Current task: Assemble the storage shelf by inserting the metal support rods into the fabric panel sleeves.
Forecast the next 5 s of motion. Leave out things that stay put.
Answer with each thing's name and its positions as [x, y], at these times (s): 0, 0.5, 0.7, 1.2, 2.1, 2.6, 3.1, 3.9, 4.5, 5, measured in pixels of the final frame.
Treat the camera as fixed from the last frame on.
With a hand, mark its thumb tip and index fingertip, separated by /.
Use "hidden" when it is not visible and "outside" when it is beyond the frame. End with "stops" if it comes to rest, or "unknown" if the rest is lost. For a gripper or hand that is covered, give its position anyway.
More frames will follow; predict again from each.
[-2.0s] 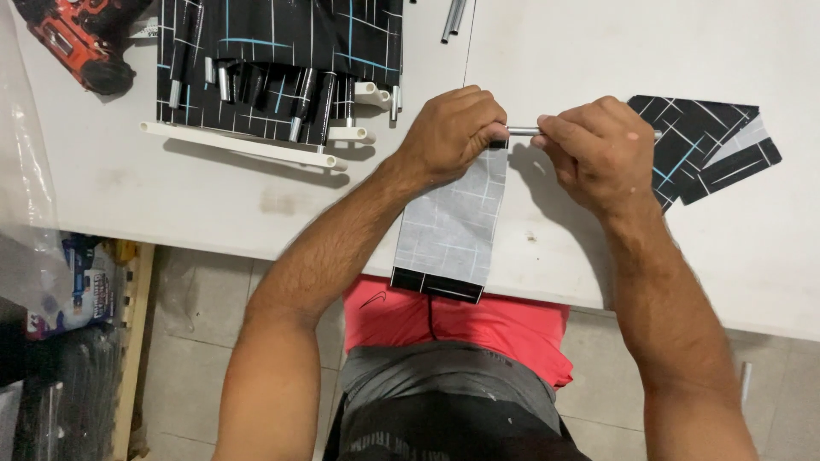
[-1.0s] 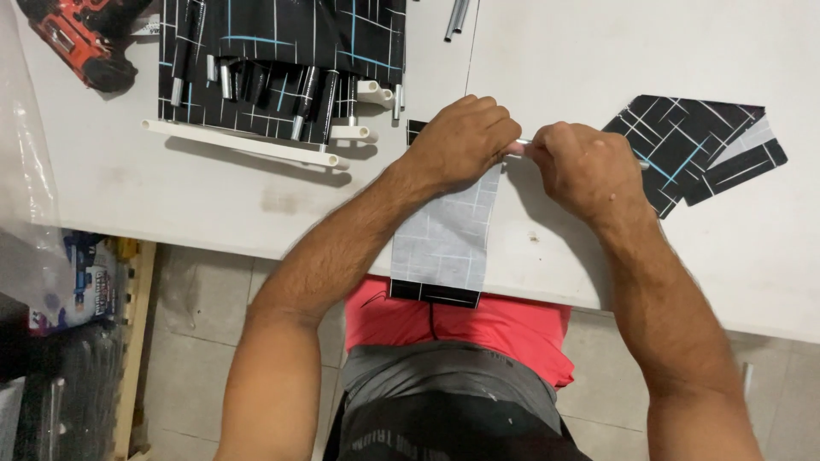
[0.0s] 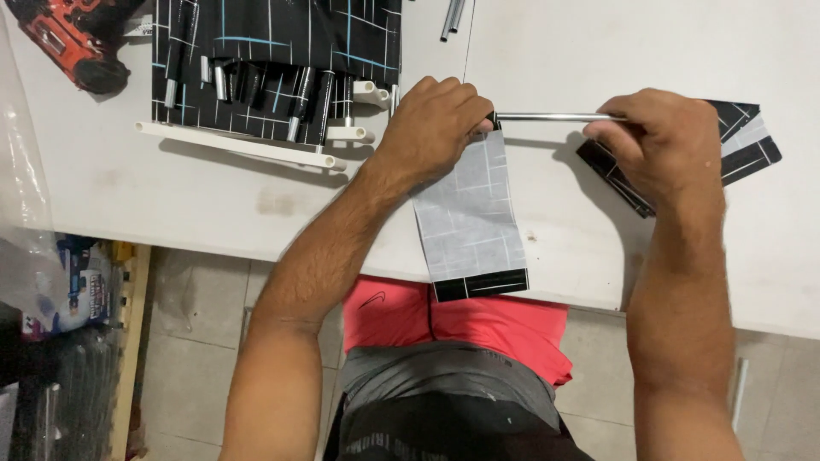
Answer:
black patterned fabric panel with grey backing: [469, 211] [478, 215] [481, 216] [490, 211] [470, 213] [434, 226] [440, 218] [457, 222] [445, 222] [463, 217]
silver metal rod: [570, 117] [569, 119] [569, 119] [574, 121] [568, 124] [541, 127] [542, 124] [546, 121] [537, 127] [547, 125]
left hand: [492, 122]/[476, 127] [497, 120]/[479, 127] [504, 127]/[478, 131] [507, 127]/[485, 121] [505, 128]/[485, 127] [513, 142]/[507, 129] [452, 110]/[459, 129] [489, 129]/[460, 137] [484, 132]/[487, 110] [445, 120]/[457, 129]
right hand: [584, 121]/[599, 118] [593, 114]/[605, 129] [587, 117]/[601, 122] [596, 109]/[609, 126] [588, 122]/[608, 129] [561, 123]/[575, 125] [570, 118]/[584, 119] [572, 116]/[590, 117] [558, 125]/[575, 122] [569, 120]/[588, 121]

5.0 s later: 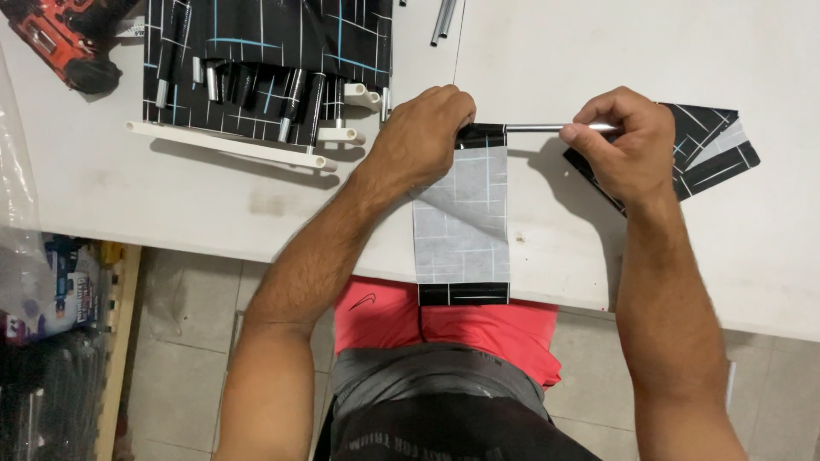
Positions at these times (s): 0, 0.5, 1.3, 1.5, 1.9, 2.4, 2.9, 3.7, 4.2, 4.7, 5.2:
black patterned fabric panel with grey backing: [461, 214] [452, 220] [456, 227] [452, 217] [462, 210] [462, 210] [462, 210] [462, 210] [454, 191] [467, 196] [472, 193]
silver metal rod: [541, 128] [524, 132] [454, 139] [462, 123] [497, 152] stops
silver metal rod: [439, 19] [439, 19] [439, 19] [439, 19] [439, 19] outside [592, 262] [528, 321] [569, 296] [561, 310] [556, 309]
left hand: [442, 123]/[454, 132] [493, 135]/[476, 143] [504, 147]/[505, 149] [508, 135]/[516, 125] [451, 66]/[436, 38] [417, 43]/outside [459, 199]/[477, 179] [425, 216]/[440, 198] [463, 288]/[469, 238] [465, 282]/[467, 249] [466, 269]/[465, 239]
right hand: [562, 124]/[580, 125] [548, 129]/[564, 126] [500, 159]/[511, 88] [503, 141]/[525, 79] [503, 133]/[524, 81] [510, 132]/[532, 83] [557, 127]/[529, 129] [513, 174]/[519, 172] [590, 273]/[578, 263] [559, 287]/[557, 277] [551, 290]/[544, 279]

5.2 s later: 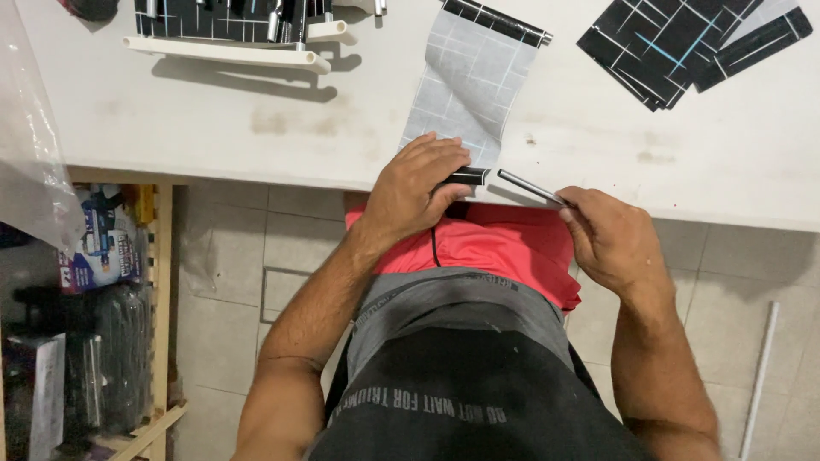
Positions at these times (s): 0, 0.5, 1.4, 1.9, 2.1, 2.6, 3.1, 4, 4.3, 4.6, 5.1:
silver metal rod: [493, 18] [493, 18] [493, 18] [493, 18] [493, 18] [493, 18] [493, 18] [493, 18] [502, 16] [497, 33] [484, 48]
silver metal rod: [557, 199] [532, 216] [526, 219] [524, 221] [524, 223] [519, 228] [538, 195] [537, 193] [526, 196] [517, 185] [490, 182]
left hand: [472, 191]/[470, 160] [469, 179]/[468, 157] [467, 178]/[468, 157] [466, 178]/[467, 156] [467, 178]/[468, 157] [467, 180]/[468, 158] [471, 179]/[479, 168] [489, 185]/[482, 175] [495, 191]/[484, 183] [494, 184]/[483, 181] [505, 181]/[491, 179]
right hand: [565, 211]/[557, 200] [532, 227]/[528, 212] [523, 228]/[521, 217] [523, 230]/[518, 221] [523, 229]/[519, 220] [520, 231]/[510, 221] [558, 201]/[543, 194] [539, 195]/[540, 185] [520, 196]/[526, 196] [525, 194]/[533, 187] [528, 190]/[532, 181]

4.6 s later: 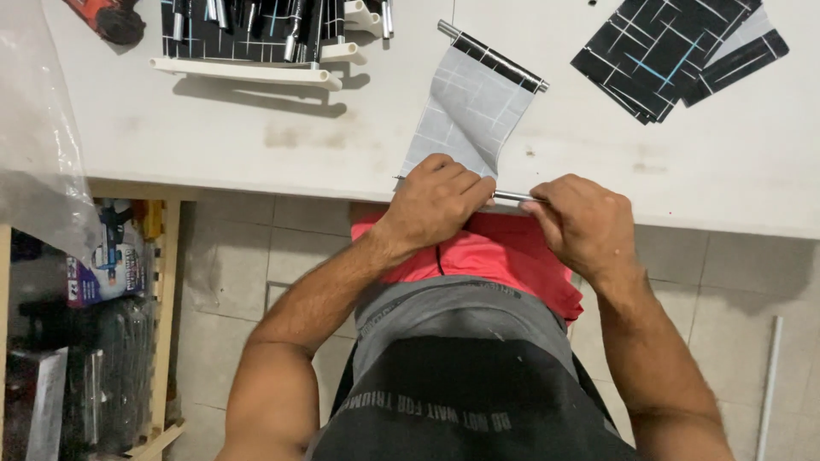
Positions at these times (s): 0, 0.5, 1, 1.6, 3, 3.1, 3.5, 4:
black patterned fabric panel with grey backing: [469, 118] [469, 123] [471, 120] [470, 121] outside stops
silver metal rod: [493, 56] [486, 66] [481, 66] [475, 69] hidden hidden hidden hidden
silver metal rod: [515, 196] [491, 193] [478, 185] [463, 180] outside stops
black patterned fabric panel with grey backing: [651, 54] [651, 54] [651, 54] [651, 54] [651, 54] [651, 54] [669, 44] [656, 48]
left hand: [494, 196]/[483, 194] [504, 192]/[490, 192] [511, 197]/[498, 199] [508, 194]/[502, 191] outside outside [617, 94]/[631, 77] [608, 80]/[615, 83]
right hand: [523, 205]/[531, 199] [526, 202]/[530, 194] [523, 198]/[516, 173] [523, 189]/[518, 195] [566, 187]/[567, 187] [567, 185]/[572, 183] [567, 181]/[574, 182] [568, 179]/[572, 180]

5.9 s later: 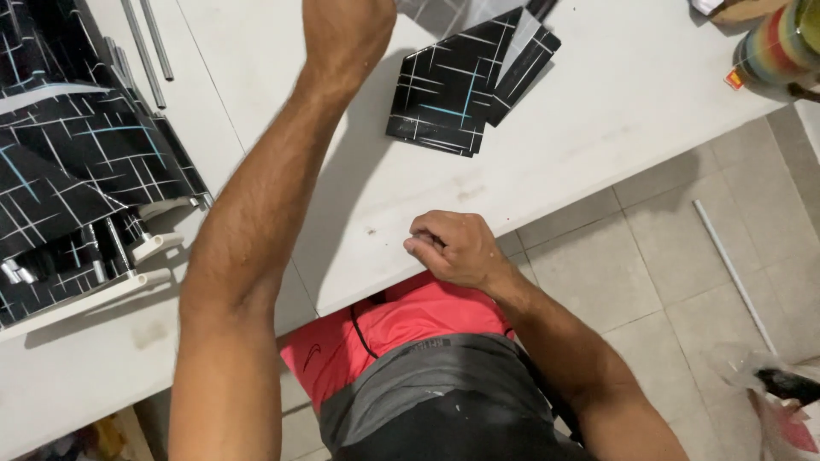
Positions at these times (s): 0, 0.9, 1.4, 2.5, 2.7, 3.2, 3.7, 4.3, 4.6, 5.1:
black patterned fabric panel with grey backing: [442, 13] [334, 181] [339, 221] [326, 218] [298, 230] [274, 258] stops
silver metal rod: [332, 28] [332, 28] [343, 28] [309, 106] [309, 103] [309, 125] [309, 129] stops
left hand: outside [264, 174]/[266, 156] [288, 166]/[303, 154] [278, 143]/[296, 148] [250, 146]/[280, 143] [234, 148]/[274, 147] [238, 152]/[271, 144] [239, 148]/[272, 150] [237, 152]/[269, 156] [240, 151]/[267, 156]
right hand: [407, 240]/[413, 235] [366, 93]/[375, 85] [383, 57]/[377, 23] [331, 103]/[317, 103] [323, 106]/[315, 99] [304, 130]/[307, 128] [304, 132]/[312, 132] [308, 134]/[314, 136] stops

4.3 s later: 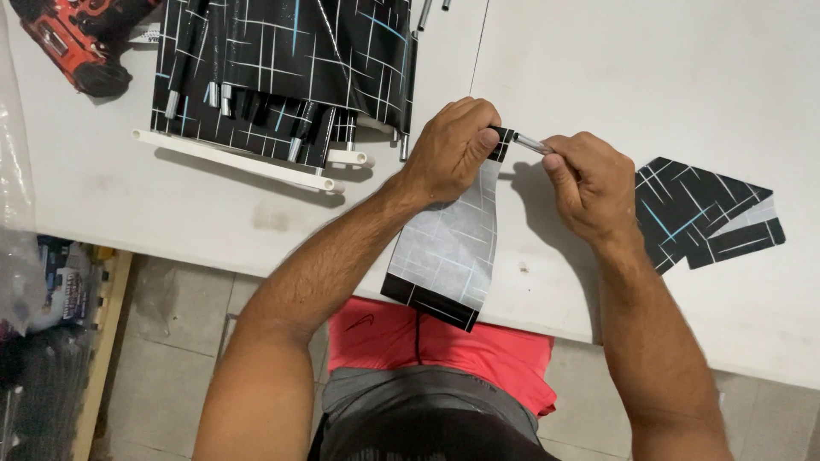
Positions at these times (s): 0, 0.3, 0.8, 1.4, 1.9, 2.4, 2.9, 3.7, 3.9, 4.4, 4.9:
left hand: [493, 128]/[497, 139] [493, 132]/[492, 144] [496, 132]/[492, 143] [496, 129]/[487, 150] [496, 130]/[484, 151] [508, 143]/[506, 148] [507, 145]/[510, 146] [503, 154]/[502, 148] [503, 154]/[503, 147] [501, 146]/[499, 139] [501, 144]/[504, 141]
right hand: [545, 152]/[538, 152] [544, 152]/[537, 154] [544, 152]/[534, 153] [541, 154]/[542, 153] [545, 148]/[550, 141] [545, 150]/[553, 145] [545, 150]/[546, 147] [545, 146]/[547, 148] [545, 149]/[545, 150] [544, 156]/[540, 158] [549, 150]/[547, 150]

